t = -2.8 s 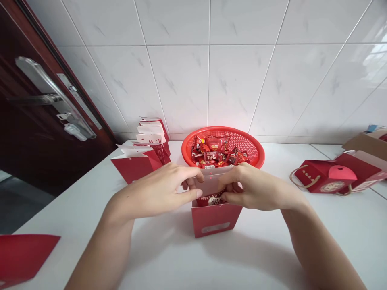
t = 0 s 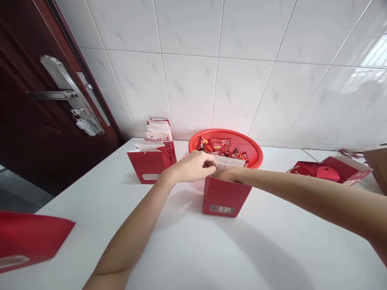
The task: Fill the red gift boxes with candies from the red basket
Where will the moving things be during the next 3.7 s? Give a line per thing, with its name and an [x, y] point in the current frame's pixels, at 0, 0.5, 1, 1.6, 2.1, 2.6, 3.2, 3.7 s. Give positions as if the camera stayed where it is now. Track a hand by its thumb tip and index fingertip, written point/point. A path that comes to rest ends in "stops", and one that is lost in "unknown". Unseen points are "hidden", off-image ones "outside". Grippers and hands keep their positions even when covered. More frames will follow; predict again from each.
red gift box with window: [225, 192] [225, 193] [226, 188] [233, 180] [238, 184] [246, 184] [245, 188] [248, 184]
bunch of dark red candy packets: hidden [222, 205] [222, 205] [222, 205] [228, 205] [233, 207] [231, 210] [234, 207]
left hand: [212, 170]/[214, 176] [212, 169]/[214, 176] [220, 178]/[220, 174] [216, 170]/[219, 158] [218, 160]/[222, 160] [226, 166]/[227, 155] [224, 163]/[222, 166] [226, 162]/[228, 157]

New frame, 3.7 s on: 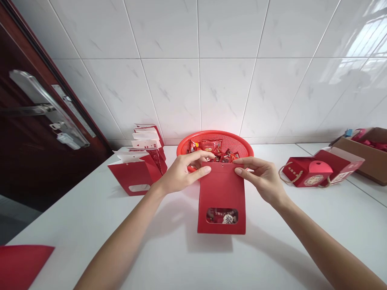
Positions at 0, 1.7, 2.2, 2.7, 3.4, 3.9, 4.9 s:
red gift box with window: [222, 198] hidden hidden hidden [352, 178] stops
red gift box with window: [134, 175] [134, 175] [134, 175] [134, 175] [153, 189] [206, 203] [216, 215]
left hand: [211, 168]/[214, 162] [221, 194]/[222, 198] [196, 171]/[201, 172] [77, 135]/[70, 121] [155, 159]/[152, 164] [200, 172]/[202, 180] [204, 201]/[215, 200]

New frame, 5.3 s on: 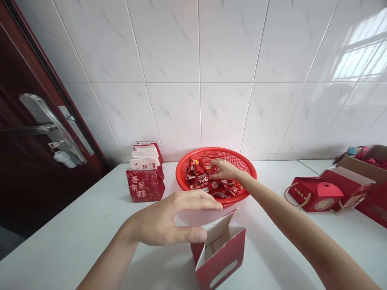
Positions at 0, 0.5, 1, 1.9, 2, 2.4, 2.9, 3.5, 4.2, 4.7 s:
bunch of red wrapped candies: hidden hidden hidden [210, 172] [209, 173] [210, 168] [201, 156] [202, 157] [210, 161] [204, 161]
left hand: [210, 237]/[222, 211] [203, 181]/[207, 178] [201, 199]/[206, 187] [206, 178]/[214, 168] [203, 177]/[215, 168] [210, 170]/[211, 173] [202, 153]/[200, 155] [203, 154]/[202, 157] [219, 161]/[217, 162] [212, 160]/[210, 162]
right hand: [210, 178]/[209, 171] [218, 193]/[216, 192] [219, 171]/[216, 175] [214, 160]/[217, 163] [213, 162]/[217, 162] [211, 173]/[211, 161] [217, 172]/[212, 170] [213, 185]/[214, 179] [214, 167]/[218, 162] [229, 180]/[223, 178]

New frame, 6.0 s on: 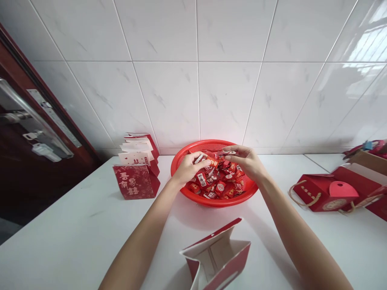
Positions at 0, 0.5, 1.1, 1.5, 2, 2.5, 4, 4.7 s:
bunch of red wrapped candies: [205, 160] [209, 158] [202, 146] [194, 145] [195, 146] [195, 146] [191, 144] [187, 141]
left hand: [216, 161]/[211, 161] [218, 163]/[215, 163] [203, 149]/[202, 149] [197, 147]/[193, 147] [197, 147]/[193, 148] [198, 147]/[194, 148] [194, 145]/[191, 148] [189, 143]/[185, 145]
right hand: [225, 156]/[224, 150] [218, 160]/[217, 157] [226, 147]/[223, 143] [212, 171]/[207, 164] [213, 169]/[203, 166] [207, 166]/[202, 164] [217, 166]/[213, 166] [205, 172]/[189, 165]

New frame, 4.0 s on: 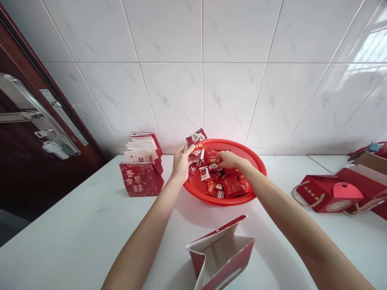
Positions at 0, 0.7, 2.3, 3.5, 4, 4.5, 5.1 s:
right hand: [220, 165]/[215, 165] [208, 171]/[191, 165] [223, 165]/[213, 158] [238, 161]/[226, 157] [235, 170]/[229, 162] [236, 158]/[232, 156] [239, 176]/[229, 169]

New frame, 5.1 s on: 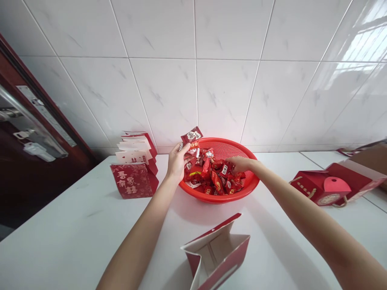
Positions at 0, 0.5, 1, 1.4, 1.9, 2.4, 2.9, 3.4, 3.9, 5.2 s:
red gift box with window: [216, 255] [216, 255] [216, 255] [216, 255] [216, 255] [216, 255] [216, 255] [220, 256] [221, 255] [216, 243]
bunch of red wrapped candies: [192, 140] [192, 140] [192, 141] [213, 146] [222, 154] [225, 163] [266, 219] [239, 249] [230, 237] outside
left hand: [194, 144]/[189, 145] [195, 143]/[190, 146] [197, 144]/[192, 146] [208, 147]/[208, 147] [219, 157]/[219, 149] [223, 171]/[220, 154] [198, 267]/[200, 269] [212, 261]/[228, 234] [195, 263]/[220, 225] [197, 227]/[212, 204]
right hand: [234, 175]/[224, 167] [232, 177]/[223, 168] [231, 144]/[234, 145] [224, 149]/[226, 151] [227, 156]/[222, 148] [233, 167]/[229, 147] [281, 221]/[274, 195] [264, 255]/[244, 236] [241, 236]/[224, 232] [223, 222]/[219, 233]

